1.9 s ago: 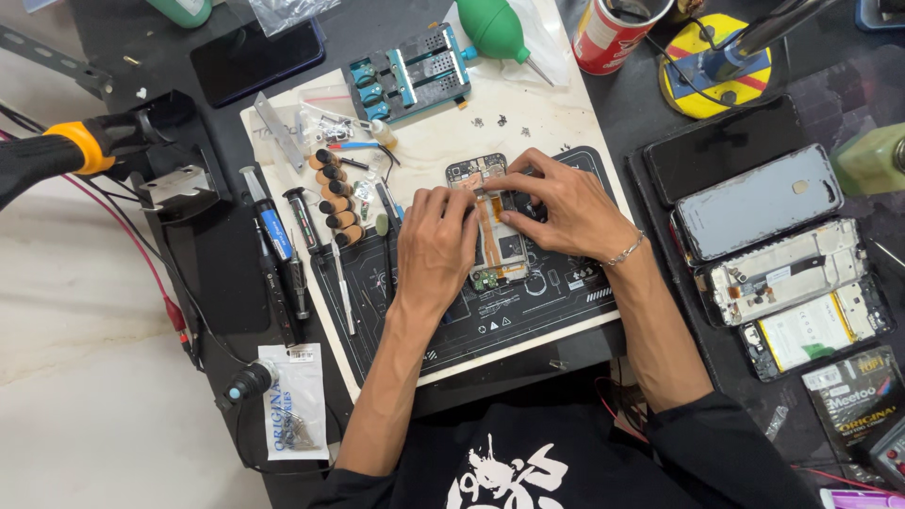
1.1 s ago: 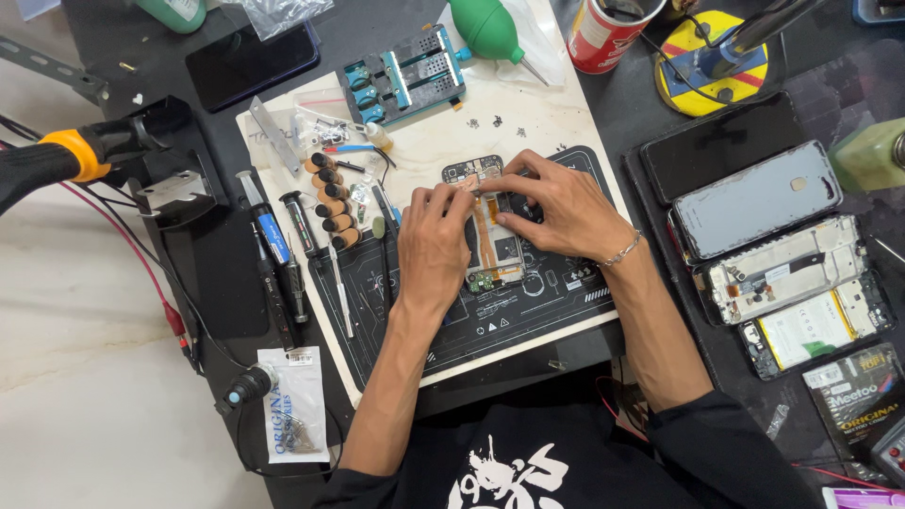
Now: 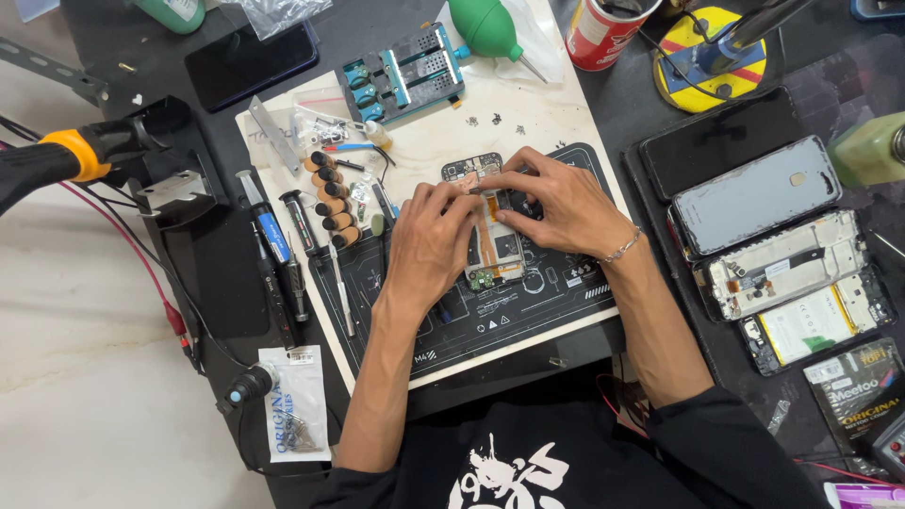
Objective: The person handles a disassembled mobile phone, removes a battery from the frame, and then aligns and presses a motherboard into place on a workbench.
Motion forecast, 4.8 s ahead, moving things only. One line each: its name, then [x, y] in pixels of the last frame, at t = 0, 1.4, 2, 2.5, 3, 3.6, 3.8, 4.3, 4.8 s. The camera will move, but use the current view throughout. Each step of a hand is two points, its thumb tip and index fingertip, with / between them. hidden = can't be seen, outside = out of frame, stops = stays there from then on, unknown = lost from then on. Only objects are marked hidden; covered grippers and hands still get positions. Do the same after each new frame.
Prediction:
left hand: [471, 220]/[476, 203] [475, 233]/[481, 223] [464, 234]/[484, 219] [463, 225]/[480, 213] [468, 226]/[480, 220] [471, 221]/[471, 209] stops

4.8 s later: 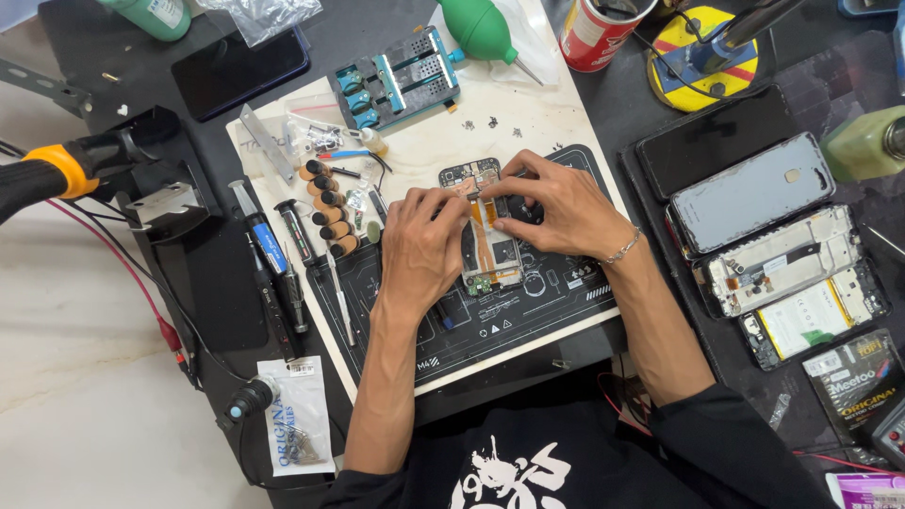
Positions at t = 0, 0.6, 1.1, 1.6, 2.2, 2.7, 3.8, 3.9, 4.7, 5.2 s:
left hand: [461, 219]/[464, 212] [455, 222]/[454, 201] [453, 218]/[445, 215] [452, 217]/[449, 208] [452, 216]/[451, 210] [457, 215]/[449, 207] [459, 217]/[467, 182] [461, 217]/[468, 188] [471, 208]/[467, 197] [470, 208]/[465, 196]

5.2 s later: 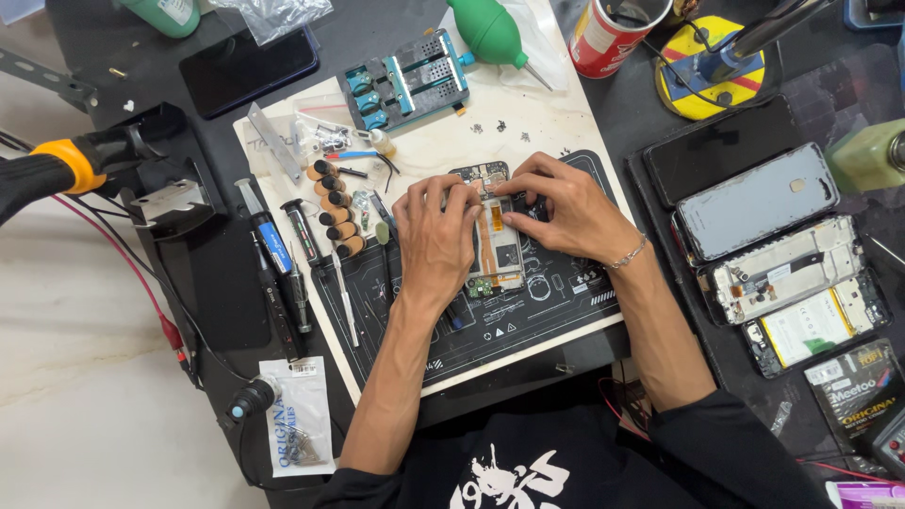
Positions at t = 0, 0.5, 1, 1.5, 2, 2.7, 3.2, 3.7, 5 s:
left hand: [478, 209]/[473, 197] [474, 209]/[473, 197] [472, 209]/[472, 201] [473, 212]/[473, 202] [475, 216]/[477, 198] [470, 213]/[472, 204] [476, 214]/[474, 204] [481, 220]/[473, 208] [477, 229]/[477, 216]

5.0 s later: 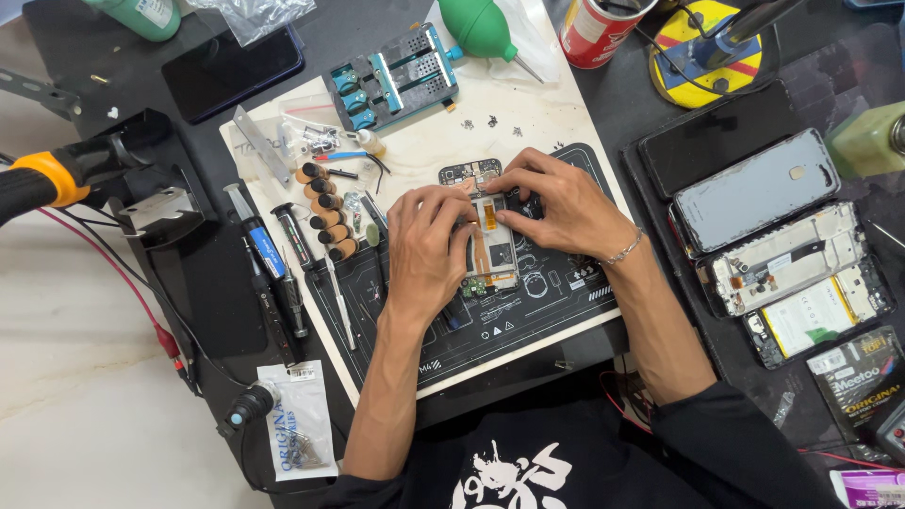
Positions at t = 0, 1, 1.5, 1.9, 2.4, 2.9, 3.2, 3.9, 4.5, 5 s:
left hand: [469, 229]/[469, 217] [472, 224]/[473, 220] [473, 229]/[474, 221] [474, 229]/[475, 223] [465, 231]/[476, 223] [473, 224]/[477, 214] [464, 218]/[474, 207] [438, 206]/[444, 192] [442, 209]/[440, 188] [443, 211]/[435, 184]
right hand: [501, 220]/[488, 188] [500, 221]/[486, 191] [501, 221]/[487, 191] [499, 221]/[485, 190] [499, 221]/[485, 190] [499, 222]/[487, 191] [501, 225]/[492, 202] [505, 231]/[496, 222] [502, 200]/[496, 165] [495, 204]/[487, 158]

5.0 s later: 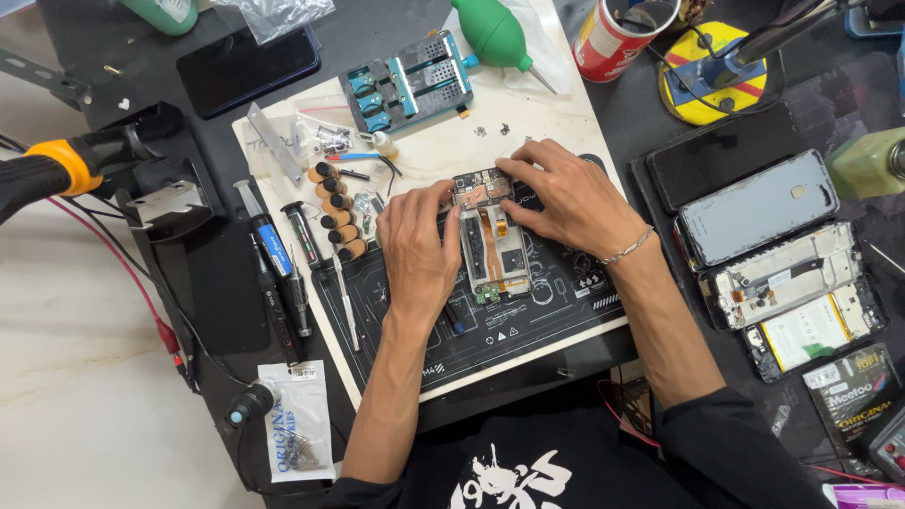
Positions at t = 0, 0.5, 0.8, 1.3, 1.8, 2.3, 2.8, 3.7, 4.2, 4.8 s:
left hand: [456, 211]/[449, 184] [456, 210]/[444, 179] [457, 211]/[445, 179] [457, 210]/[445, 180] [457, 211]/[445, 180] [460, 217]/[448, 191] [466, 211]/[451, 182] [469, 208]/[459, 202] stops
right hand: [507, 206]/[502, 161] [506, 207]/[503, 162] [507, 206]/[502, 163] [507, 204]/[503, 162] [509, 205]/[506, 162] [513, 205]/[511, 163] [516, 202]/[511, 166] [515, 202]/[513, 151] stops

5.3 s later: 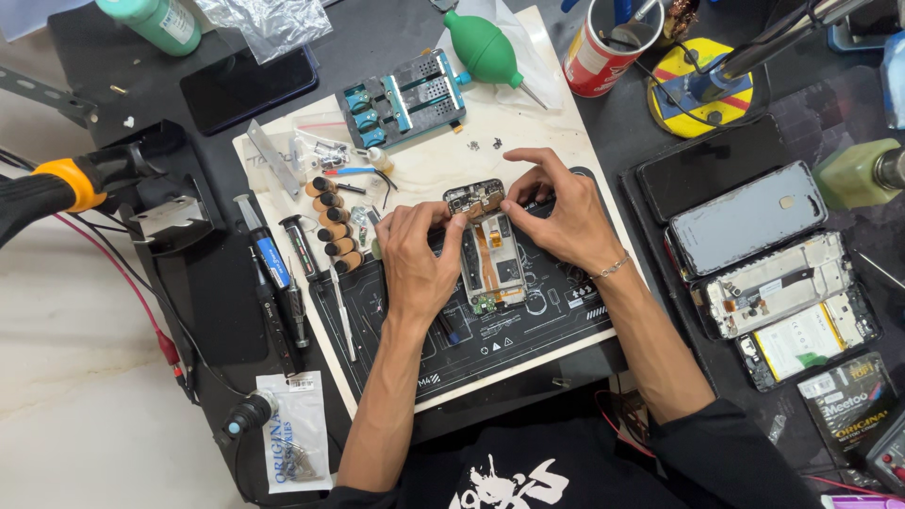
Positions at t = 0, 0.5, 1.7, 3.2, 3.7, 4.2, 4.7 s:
phone motherboard with copper shielding: [475, 202] [477, 203] [424, 186] [471, 202] [472, 205] stops
left hand: [463, 218]/[450, 218] [459, 217]/[449, 216] [409, 204]/[407, 202] [466, 224]/[454, 200] [465, 220]/[453, 196] [471, 211]/[453, 188] [474, 208]/[455, 185]
right hand: [505, 205]/[509, 153] [515, 201]/[513, 165] [512, 243]/[500, 168] [500, 209]/[502, 203] [497, 214]/[501, 206] stops

